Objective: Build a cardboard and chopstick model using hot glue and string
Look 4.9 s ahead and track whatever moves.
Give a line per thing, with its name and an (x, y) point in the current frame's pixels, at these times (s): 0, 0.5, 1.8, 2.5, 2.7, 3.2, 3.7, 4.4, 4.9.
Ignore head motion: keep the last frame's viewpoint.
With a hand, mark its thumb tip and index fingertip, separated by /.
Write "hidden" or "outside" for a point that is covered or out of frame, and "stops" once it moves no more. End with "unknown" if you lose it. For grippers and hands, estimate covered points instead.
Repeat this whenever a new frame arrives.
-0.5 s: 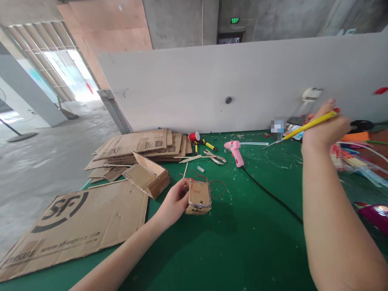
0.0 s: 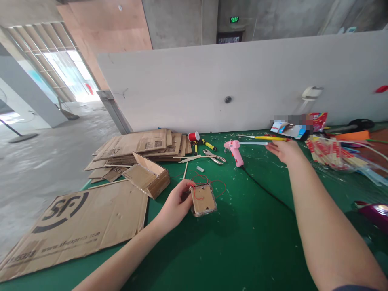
red and yellow scissors: (267, 138) (268, 149) stops
small cardboard box: (203, 200) (198, 194) (204, 220) (191, 191) (190, 177) (181, 141) (181, 144) (193, 143) (193, 143)
wooden chopstick: (195, 157) (195, 157) (195, 157) (198, 120) (217, 122) (194, 154) (196, 155) (195, 150) (195, 149)
red string: (217, 187) (216, 188) (212, 190) (215, 189) (211, 190) (206, 187) stops
left hand: (201, 191)/(198, 192) (194, 186)/(187, 187) (190, 218)/(199, 203) (181, 178)/(186, 171) (179, 168)/(188, 166) (166, 139)/(180, 138) (167, 140)/(178, 141) (179, 145)/(179, 148) (180, 147)/(181, 147)

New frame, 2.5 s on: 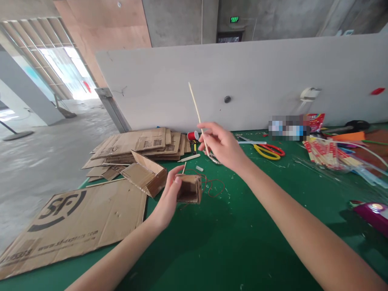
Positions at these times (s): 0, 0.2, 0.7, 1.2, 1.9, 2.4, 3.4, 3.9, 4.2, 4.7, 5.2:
small cardboard box: (190, 189) (190, 176) (180, 140) (180, 143) (193, 141) (193, 142) (196, 140) (199, 137) (205, 138) (202, 141) (198, 145)
wooden chopstick: (198, 118) (218, 119) (194, 152) (195, 154) (195, 149) (195, 147) (197, 145) (199, 142) (203, 144) (199, 145) (185, 144)
red string: (213, 188) (210, 189) (205, 186) stops
left hand: (180, 176)/(185, 170) (179, 166)/(187, 165) (166, 137)/(180, 136) (166, 138)/(177, 139) (179, 144)/(179, 146) (180, 145)/(181, 146) (183, 144)/(183, 147) (191, 148)/(186, 142) (197, 151)/(189, 141) (190, 143)/(188, 142) (197, 151)/(185, 151)
right hand: (206, 136)/(197, 129) (214, 123)/(207, 120) (208, 156)/(222, 167) (207, 155)/(213, 165) (207, 154)/(208, 164) (211, 154)/(210, 165) (209, 149)/(208, 160) (211, 145)/(209, 151) (214, 149)/(210, 156) (212, 144)/(204, 132) (200, 140)/(192, 144)

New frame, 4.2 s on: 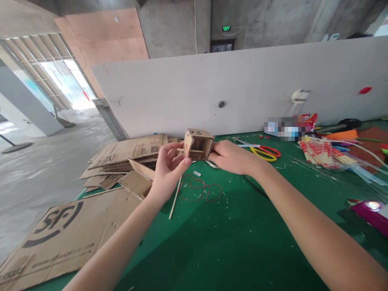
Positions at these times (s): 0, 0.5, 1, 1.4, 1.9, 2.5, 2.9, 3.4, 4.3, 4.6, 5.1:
small cardboard box: (198, 145) (196, 147) (192, 151) (175, 144) (187, 152) (180, 152) (164, 139) (171, 143) (171, 149) (160, 143) (175, 154)
wooden chopstick: (195, 151) (192, 152) (179, 151) (173, 152) (170, 145) (159, 147) (136, 133) (153, 140) (148, 142) (145, 143) (157, 148)
wooden chopstick: (176, 196) (176, 196) (176, 196) (176, 196) (176, 196) (176, 196) (176, 196) (168, 193) (188, 181) (193, 159) (189, 160)
red string: (202, 190) (202, 191) (202, 191) (202, 191) (202, 191) (202, 191) (202, 191) (200, 193) (197, 197) (214, 195) (213, 195)
left hand: (189, 158)/(182, 148) (183, 150)/(182, 149) (191, 158)/(180, 157) (167, 147)/(163, 146) (180, 157)/(178, 148) (171, 156)/(165, 149) (156, 145)/(149, 137) (158, 145)/(158, 140) (162, 152)/(159, 146) (152, 146)/(149, 145) (168, 157)/(165, 151)
right hand: (207, 155)/(205, 162) (205, 150)/(197, 138) (193, 146)/(187, 151) (190, 165)/(186, 166) (188, 166)/(189, 173) (188, 163)/(188, 171) (177, 202)/(164, 200) (175, 190)/(171, 186) (187, 165)/(184, 161) (196, 161)/(191, 157) (190, 161)/(187, 159)

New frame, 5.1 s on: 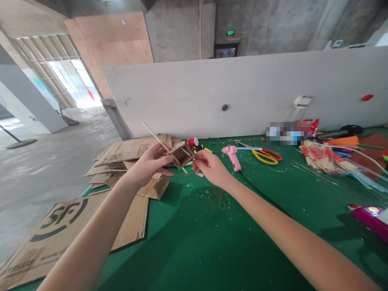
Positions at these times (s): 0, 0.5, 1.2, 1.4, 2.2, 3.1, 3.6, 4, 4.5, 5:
small cardboard box: (181, 154) (177, 154) (173, 154) (168, 151) (189, 175) (189, 183) (188, 185) (189, 191) stops
wooden chopstick: (165, 148) (160, 148) (153, 144) (151, 139) (181, 163) (180, 170) (178, 173) (180, 179) (181, 181) (181, 186)
wooden chopstick: (195, 160) (195, 174) (192, 172) (184, 171) (194, 161) (193, 171) (190, 173) (193, 178) (194, 183) (193, 185)
red string: (216, 195) (210, 199) (209, 198) (208, 200) (206, 197) (211, 197) stops
left hand: (175, 157)/(171, 151) (170, 151)/(175, 146) (170, 155)/(170, 140) (165, 152)/(166, 138) (185, 181)/(176, 142) (183, 180)/(175, 139) (179, 184)/(172, 140) (180, 188)/(175, 142) (181, 186)/(181, 147) (181, 184)/(181, 155)
right hand: (195, 162)/(192, 159) (188, 164)/(189, 158) (189, 170)/(185, 170) (187, 181)/(186, 185) (191, 184)/(187, 165) (190, 167)/(190, 172) (188, 181)/(185, 145) (186, 187)/(185, 144) (187, 189)/(186, 151) (186, 186)/(187, 154)

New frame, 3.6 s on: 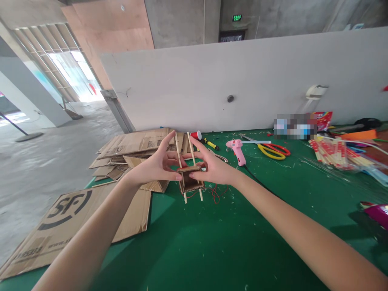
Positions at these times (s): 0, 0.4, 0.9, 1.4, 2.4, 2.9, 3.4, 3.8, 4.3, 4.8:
small cardboard box: (191, 179) (192, 185) (192, 184) (192, 183) (207, 139) (220, 121) (195, 153) (202, 144) (210, 136) (205, 149)
wooden chopstick: (181, 167) (183, 172) (184, 175) (184, 180) (199, 135) (214, 115) (186, 146) (194, 141) (202, 141) (190, 138)
wooden chopstick: (195, 166) (198, 171) (199, 176) (199, 179) (211, 142) (225, 127) (201, 150) (208, 146) (215, 149) (215, 150)
folded cardboard frame: (145, 174) (145, 174) (145, 174) (145, 174) (145, 174) (148, 168) (176, 162) (176, 162) (181, 168) (187, 181)
left hand: (182, 178)/(175, 131) (184, 182)/(178, 133) (185, 180)/(184, 139) (184, 178)/(184, 148) (145, 161)/(148, 145) (144, 144)/(140, 142) (165, 109)/(172, 125) (179, 135)/(177, 132) (173, 144)/(178, 135) (179, 169)/(180, 148)
right hand: (191, 175)/(188, 137) (190, 181)/(188, 136) (190, 183)/(190, 143) (189, 180)/(191, 146) (207, 137)/(214, 125) (226, 119)/(230, 114) (197, 153)/(199, 135) (207, 138)/(207, 130) (219, 126)/(205, 127) (209, 154)/(203, 127)

